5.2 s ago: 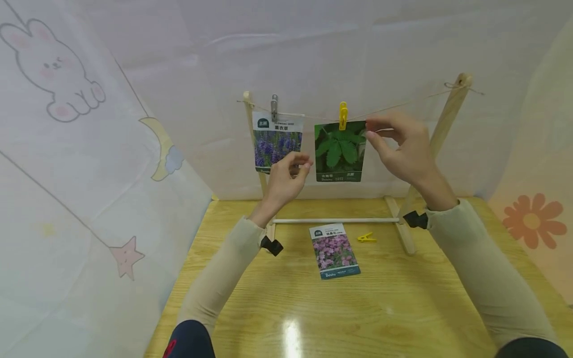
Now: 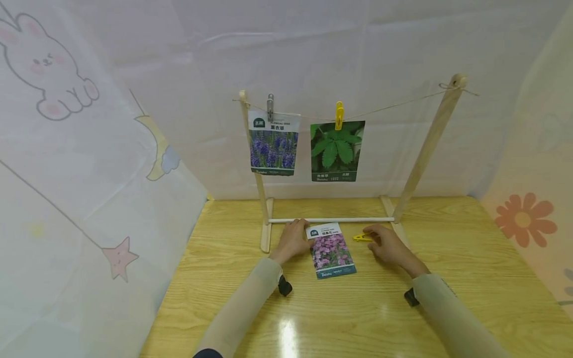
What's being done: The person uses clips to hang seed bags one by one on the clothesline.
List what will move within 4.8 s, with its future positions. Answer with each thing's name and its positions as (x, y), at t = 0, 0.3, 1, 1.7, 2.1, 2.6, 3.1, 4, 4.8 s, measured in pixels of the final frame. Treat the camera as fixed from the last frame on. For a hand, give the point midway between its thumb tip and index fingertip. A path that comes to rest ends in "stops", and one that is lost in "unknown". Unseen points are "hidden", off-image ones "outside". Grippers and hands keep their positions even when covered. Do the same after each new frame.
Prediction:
pink flower seed packet: (330, 251) (330, 251) (332, 255) (333, 256) (335, 254) (339, 252) (342, 249) (345, 243) (350, 235)
yellow clothespin: (363, 238) (364, 238) (364, 241) (367, 238) (370, 237) (374, 232) (378, 227) (387, 220) (398, 213)
left hand: (319, 234) (319, 236) (321, 242) (320, 239) (322, 239) (322, 241) (327, 234) (333, 226) (340, 220)
right hand: (372, 239) (373, 239) (375, 244) (378, 240) (379, 238) (382, 232) (386, 227) (396, 222) (407, 214)

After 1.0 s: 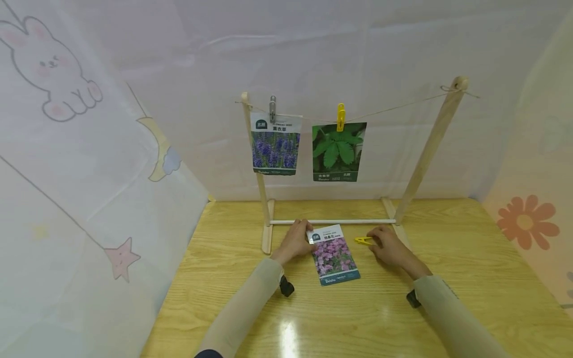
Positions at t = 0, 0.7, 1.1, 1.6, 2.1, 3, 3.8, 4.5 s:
pink flower seed packet: (333, 255) (333, 255) (336, 254) (339, 251) (342, 249) (346, 244) (351, 236) (359, 225)
yellow clothespin: (364, 241) (368, 238) (370, 237) (374, 232) (378, 227) (388, 222) (398, 214) (408, 205)
left hand: (322, 240) (321, 238) (323, 238) (323, 240) (328, 233) (334, 226) (341, 220) (346, 212)
right hand: (375, 243) (378, 239) (379, 237) (382, 231) (387, 226) (397, 221) (407, 214) (417, 204)

